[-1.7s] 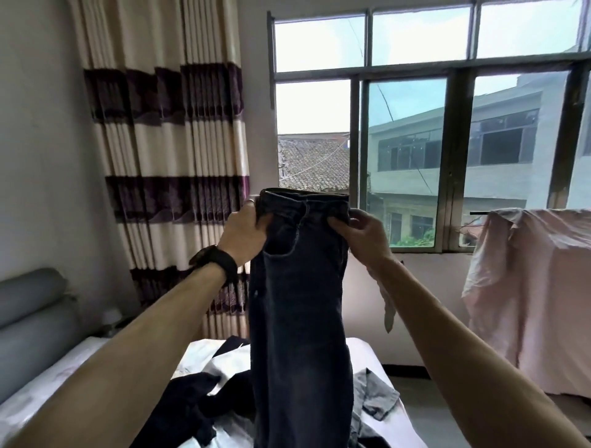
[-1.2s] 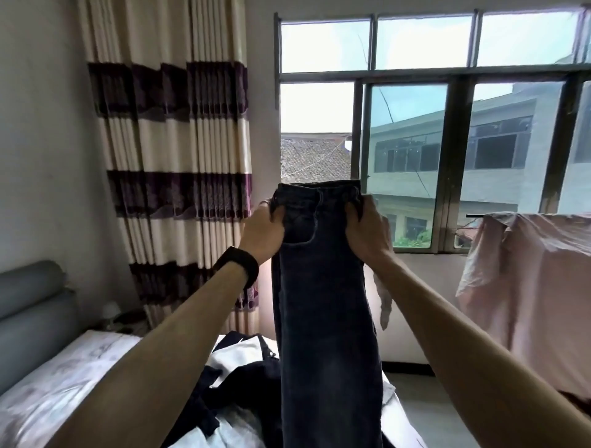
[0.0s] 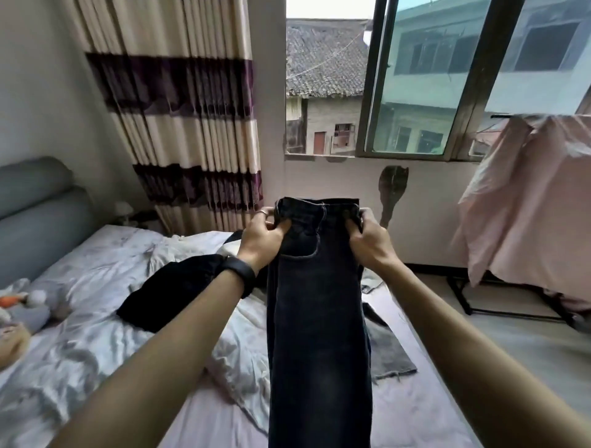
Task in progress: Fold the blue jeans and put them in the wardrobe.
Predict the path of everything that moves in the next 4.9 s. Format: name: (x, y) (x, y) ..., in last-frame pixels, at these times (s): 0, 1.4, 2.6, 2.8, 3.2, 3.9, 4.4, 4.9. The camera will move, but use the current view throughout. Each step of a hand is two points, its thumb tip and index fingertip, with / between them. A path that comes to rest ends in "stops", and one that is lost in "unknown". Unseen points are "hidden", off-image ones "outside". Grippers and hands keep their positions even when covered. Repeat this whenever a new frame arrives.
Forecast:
blue jeans: (319, 369) (312, 415) (320, 447) outside outside outside (340, 435) (326, 378)
left hand: (292, 220)/(284, 219) outside outside outside outside outside (313, 423)/(305, 428) (308, 347)/(303, 344)
right hand: (346, 217)/(349, 219) outside outside outside outside outside (392, 424)/(391, 427) (361, 350)/(365, 363)

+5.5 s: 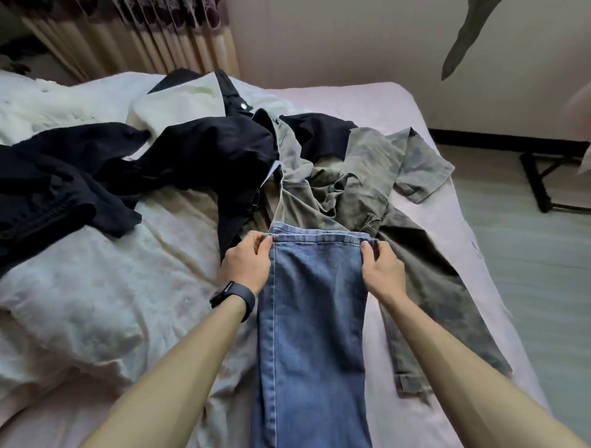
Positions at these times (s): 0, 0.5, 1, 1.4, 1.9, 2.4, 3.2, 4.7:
blue jeans: (314, 342) (315, 352) (312, 346) outside outside outside outside outside
left hand: (268, 235)/(267, 241) (281, 333)/(257, 314) outside outside outside outside (311, 415)/(312, 376) outside
right hand: (364, 243)/(366, 254) (347, 332)/(362, 327) outside outside outside outside (327, 420)/(341, 380) outside

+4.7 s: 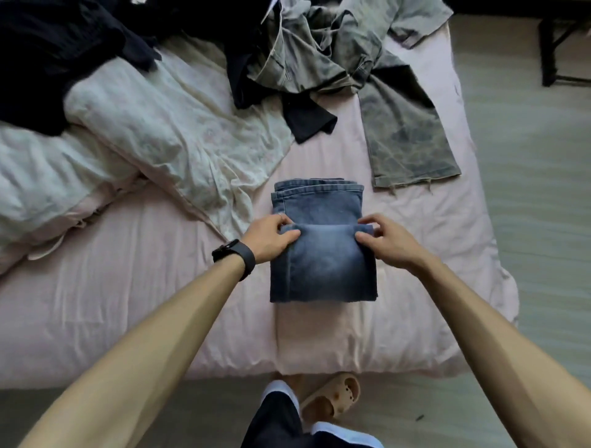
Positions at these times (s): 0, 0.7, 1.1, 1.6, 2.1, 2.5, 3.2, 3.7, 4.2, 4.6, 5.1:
blue jeans: (323, 245) (319, 222) (319, 226) (318, 224) (318, 223) (318, 224) (258, 137) hidden hidden hidden hidden
left hand: (297, 232)/(293, 231) (297, 184)/(293, 173) (314, 225)/(313, 199) (311, 227)/(298, 204) (314, 229)/(299, 204) (312, 230)/(298, 206) (249, 141)/(210, 110) unknown
right hand: (357, 236)/(357, 231) (350, 184)/(358, 179) (329, 212)/(335, 188) (329, 219)/(348, 198) (324, 233)/(343, 210) (325, 235)/(341, 219) (275, 144)/(281, 108) unknown

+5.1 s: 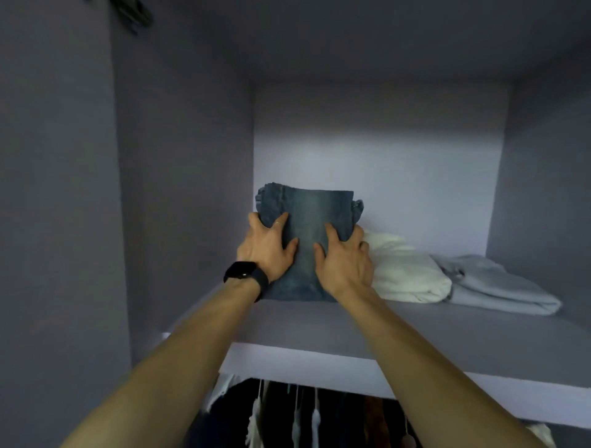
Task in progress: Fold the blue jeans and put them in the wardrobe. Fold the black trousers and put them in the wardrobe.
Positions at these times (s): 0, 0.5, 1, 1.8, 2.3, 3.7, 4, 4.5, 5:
blue jeans: (309, 242) (278, 262) (280, 264) hidden hidden hidden hidden hidden hidden
left hand: (298, 238)/(282, 212) (270, 255)/(262, 247) (270, 254)/(264, 247) unknown
right hand: (316, 242)/(329, 222) (284, 253)/(296, 252) (284, 257)/(294, 253) unknown

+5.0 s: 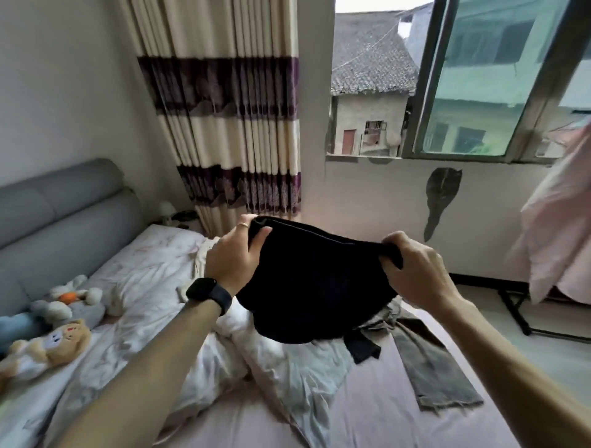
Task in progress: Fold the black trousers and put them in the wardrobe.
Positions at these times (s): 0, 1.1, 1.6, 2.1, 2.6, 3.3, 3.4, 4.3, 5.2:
black trousers: (314, 282) (402, 335) (414, 358) (396, 354) (412, 355) (455, 360) (441, 389) (352, 365) (357, 442)
left hand: (267, 228)/(254, 216) (421, 160)/(398, 169) (454, 177)/(439, 172) (409, 179)/(403, 139) (401, 82)/(392, 37) (462, 114)/(474, 92) (422, 202)/(425, 186) (341, 303)/(337, 298) outside
right hand: (383, 257)/(383, 245) (429, 159)/(461, 140) (451, 210)/(469, 157) (514, 198)/(485, 171) (580, 86)/(583, 58) outside (522, 192)/(517, 200) (366, 305)/(369, 300) outside

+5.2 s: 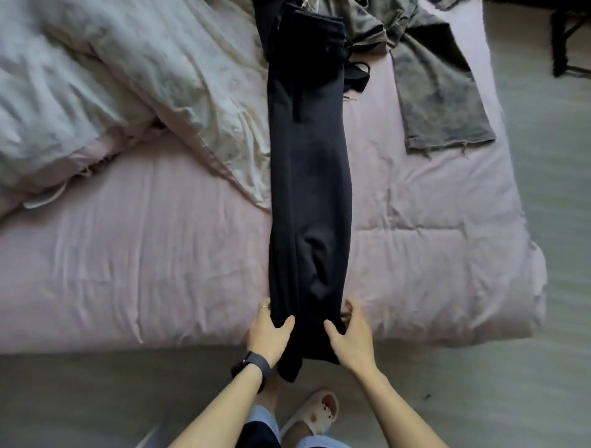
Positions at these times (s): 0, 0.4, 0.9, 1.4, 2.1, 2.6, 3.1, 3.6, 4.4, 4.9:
black trousers: (310, 194) (313, 216) (313, 225) (314, 234) (317, 267) (323, 306) (333, 332) (332, 359) (339, 426) (320, 226)
left hand: (293, 314)/(277, 301) (274, 339)/(274, 329) (294, 348)/(280, 339) (285, 348)/(274, 340) (281, 436)/(269, 414) outside outside outside outside (259, 162)/(255, 170)
right hand: (325, 321)/(341, 301) (353, 337)/(354, 345) (343, 347)/(348, 344) (343, 352)/(354, 340) (373, 427)/(375, 432) outside outside outside outside (403, 178)/(404, 185)

